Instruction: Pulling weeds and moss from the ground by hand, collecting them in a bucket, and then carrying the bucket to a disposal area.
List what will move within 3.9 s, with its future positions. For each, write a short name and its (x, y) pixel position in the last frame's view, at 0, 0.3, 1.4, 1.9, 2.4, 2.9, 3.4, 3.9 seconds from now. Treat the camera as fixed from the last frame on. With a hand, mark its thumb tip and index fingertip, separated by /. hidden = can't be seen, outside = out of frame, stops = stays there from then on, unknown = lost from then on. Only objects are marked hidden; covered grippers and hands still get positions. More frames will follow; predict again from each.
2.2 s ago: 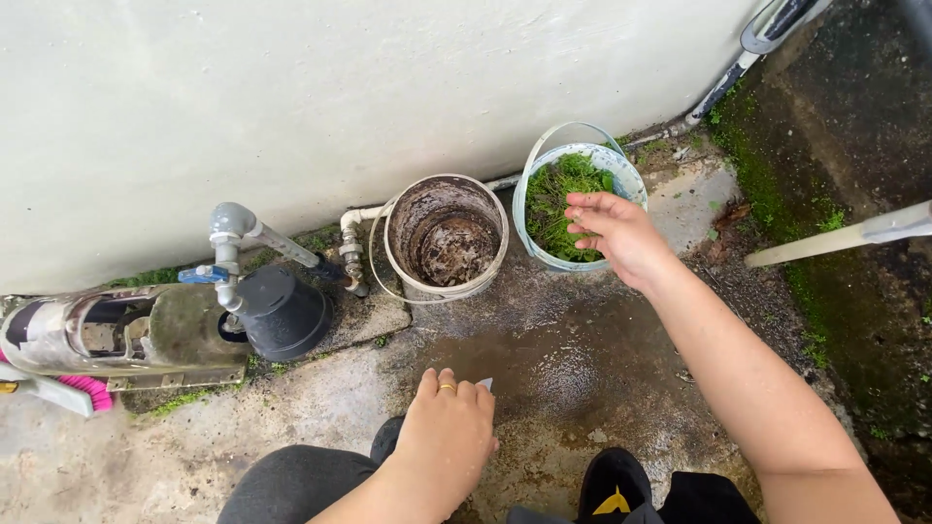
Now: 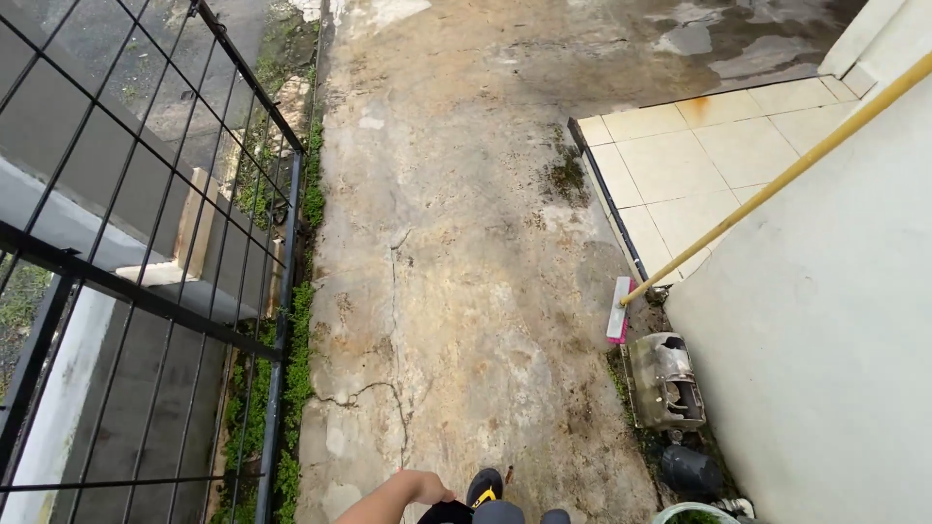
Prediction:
pale blue bucket of weeds: hidden (587, 382) (465, 99) (408, 23) outside outside outside outside
left hand: (461, 492)/(437, 495) (432, 452)/(417, 462) (398, 208)/(395, 219) (375, 112)/(373, 132) (330, 41)/(331, 58) (293, 21)/(290, 38) (275, 14)/(272, 24) outside

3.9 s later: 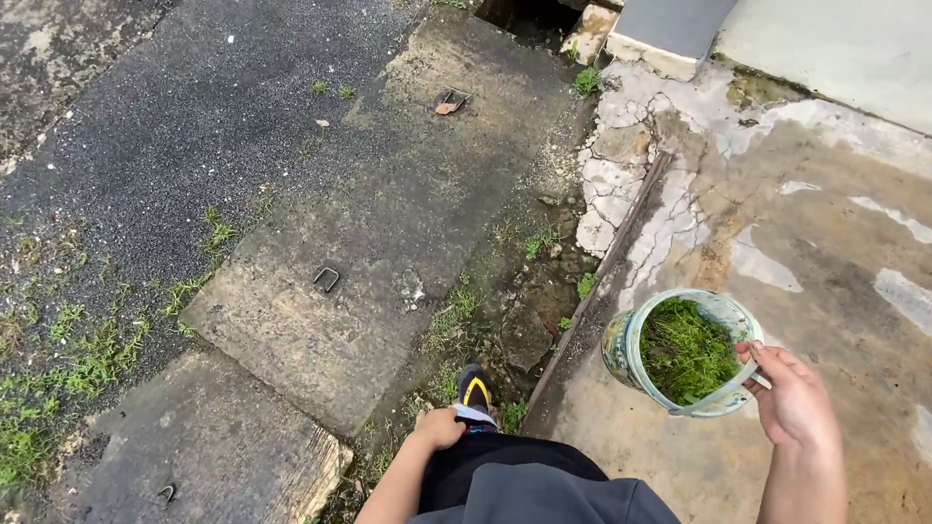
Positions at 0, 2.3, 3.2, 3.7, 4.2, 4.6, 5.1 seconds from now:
pale blue bucket of weeds: (687, 351) outside (553, 4) (543, 29) stops
narrow-leaved weed: hidden hidden hidden (591, 83) (594, 95) stops
right hand: (754, 344)/(744, 352) outside (588, 37)/(590, 44) (582, 82)/(598, 86) (586, 91)/(592, 96) (588, 107)/(588, 109) (587, 106)/(591, 110)

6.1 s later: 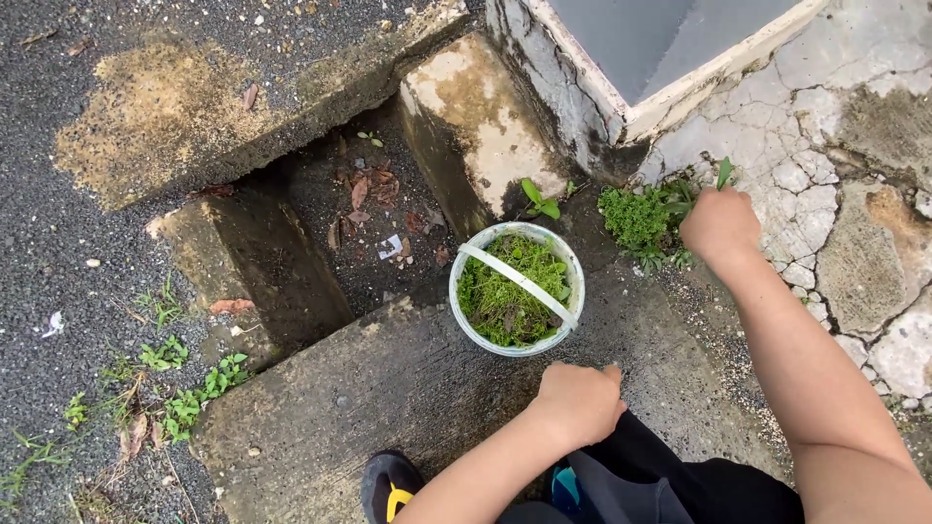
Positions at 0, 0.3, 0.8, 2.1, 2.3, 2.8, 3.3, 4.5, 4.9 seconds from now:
narrow-leaved weed: (693, 195) (605, 211) (519, 290) stops
broad-leaved seedling: (540, 201) (540, 201) (540, 201) (517, 159) (513, 282) (496, 330) stops
left hand: (618, 398)/(599, 384) (575, 340)/(535, 288) (548, 379)/(493, 351) (534, 399)/(473, 373) (540, 399)/(478, 371) (562, 396)/(502, 358) (569, 404)/(508, 368) (563, 401)/(504, 363) (562, 399)/(502, 362)
right hand: (698, 219)/(694, 222) (613, 223)/(612, 228) (588, 202)/(585, 195) (506, 169)/(503, 162) (555, 259)/(497, 257) (664, 243)/(675, 210) (633, 246)/(621, 212) (617, 238)/(612, 199) (653, 247)/(635, 239)

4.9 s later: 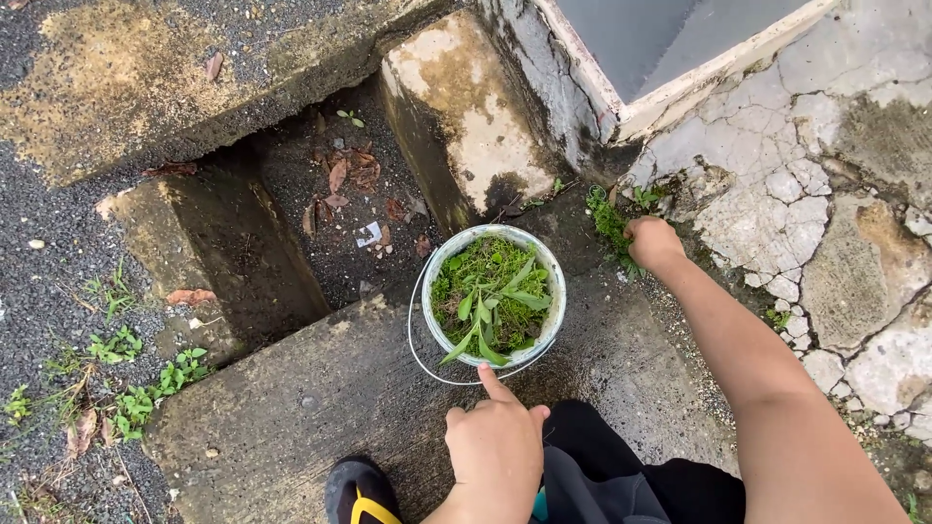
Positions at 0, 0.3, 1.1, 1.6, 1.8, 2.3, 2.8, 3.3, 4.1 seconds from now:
large bushy weed clump: (613, 224) (639, 240) (622, 234) (650, 221) (658, 212) (645, 221) (663, 215) (653, 214) (477, 262)
left hand: (540, 410)/(479, 370) (549, 410)/(490, 364) (541, 406)/(480, 361) (546, 403)/(484, 355) (542, 404)/(480, 358) (542, 402)/(480, 357) (539, 400)/(481, 355) (544, 398)/(485, 353) (557, 400)/(496, 358)
right hand: (642, 249)/(624, 240) (694, 261)/(672, 250) (656, 267)/(639, 261) (701, 217)/(688, 216) (698, 217)/(676, 203) (685, 244)/(664, 231) (696, 222)/(679, 208) (684, 220)/(666, 208) (571, 264)/(525, 254)

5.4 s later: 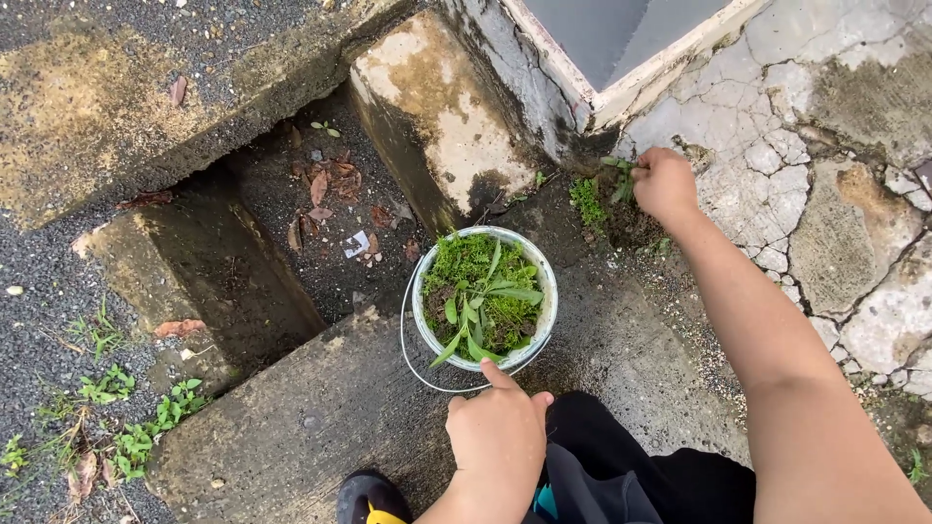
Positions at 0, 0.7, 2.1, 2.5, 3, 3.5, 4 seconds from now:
small leafy weed clump: (612, 189) (594, 203) (513, 293) stops
small mossy tuft: hidden hidden (612, 180) (631, 185) (594, 192) (531, 253) hidden
left hand: (545, 401)/(484, 364) (547, 403)/(484, 367) (538, 413)/(475, 382) (552, 413)/(491, 375) (552, 419)/(489, 381) (559, 417)/(499, 374) (560, 415)/(500, 371)
right hand: (644, 181)/(638, 185) (613, 193)/(613, 197) (627, 190)/(618, 184) (660, 196)/(644, 196) (619, 199)/(606, 196) (580, 239)/(556, 211) (669, 264)/(676, 254)

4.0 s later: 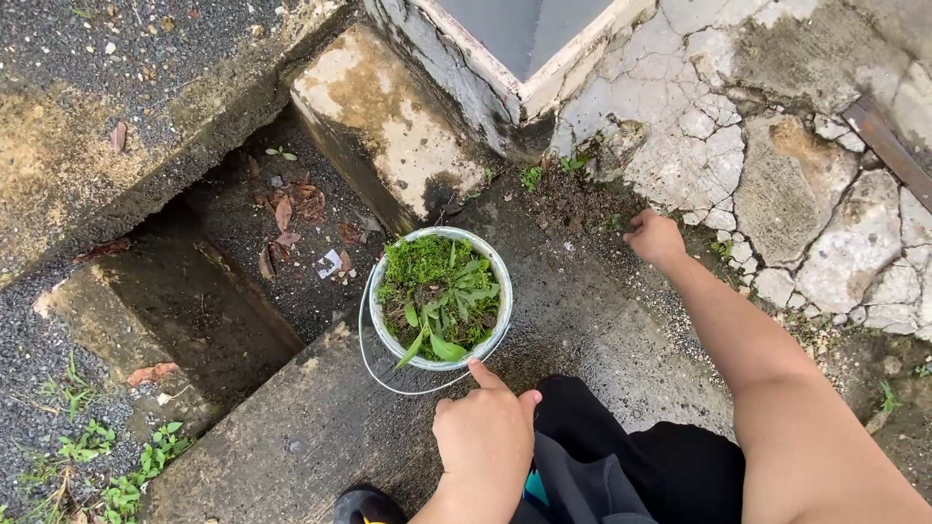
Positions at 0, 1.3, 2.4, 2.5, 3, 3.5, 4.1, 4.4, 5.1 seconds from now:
small weed sprigs with soil: (617, 224) (611, 222) (641, 194) (648, 193) (503, 226) hidden hidden hidden hidden
tiny green weed tuft: (532, 178) (532, 178) (532, 178) (532, 178) (532, 178) (532, 178) (532, 178) (536, 179) (542, 158)
right hand: (626, 236)/(631, 225) (611, 219)/(619, 234) (646, 203)/(647, 215) (649, 200)/(655, 211) (495, 245)/(498, 236) (567, 170)/(560, 165) (583, 176)/(577, 165) (551, 180)/(544, 167) (565, 164)/(549, 161)

